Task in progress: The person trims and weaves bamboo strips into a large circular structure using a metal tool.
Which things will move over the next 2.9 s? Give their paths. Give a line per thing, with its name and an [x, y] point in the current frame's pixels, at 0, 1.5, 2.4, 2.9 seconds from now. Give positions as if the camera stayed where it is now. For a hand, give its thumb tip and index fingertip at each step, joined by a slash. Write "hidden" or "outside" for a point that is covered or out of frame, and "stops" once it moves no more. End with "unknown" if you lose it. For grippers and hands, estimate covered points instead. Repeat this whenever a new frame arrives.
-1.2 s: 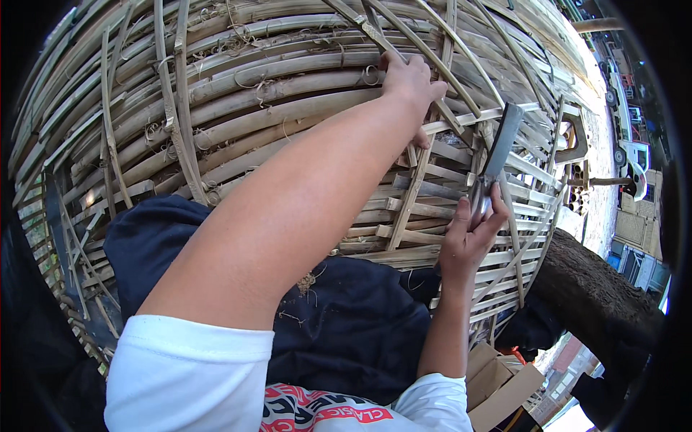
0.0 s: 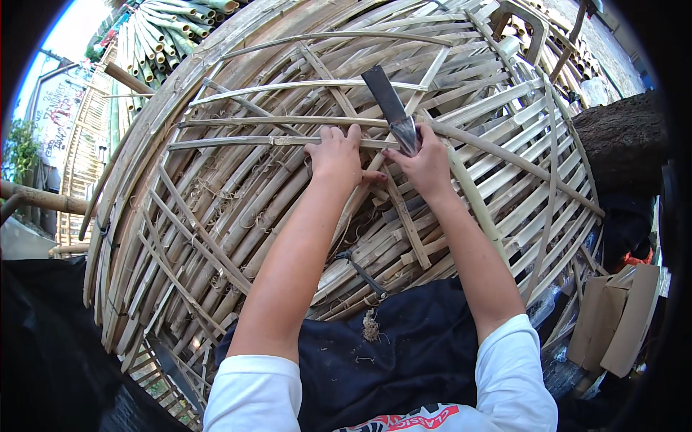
left hand: [383, 181]/[351, 134] [386, 187]/[360, 131] [384, 203]/[360, 132] [371, 119]/[375, 97]
right hand: [385, 151]/[408, 135] [395, 140]/[410, 126] stops

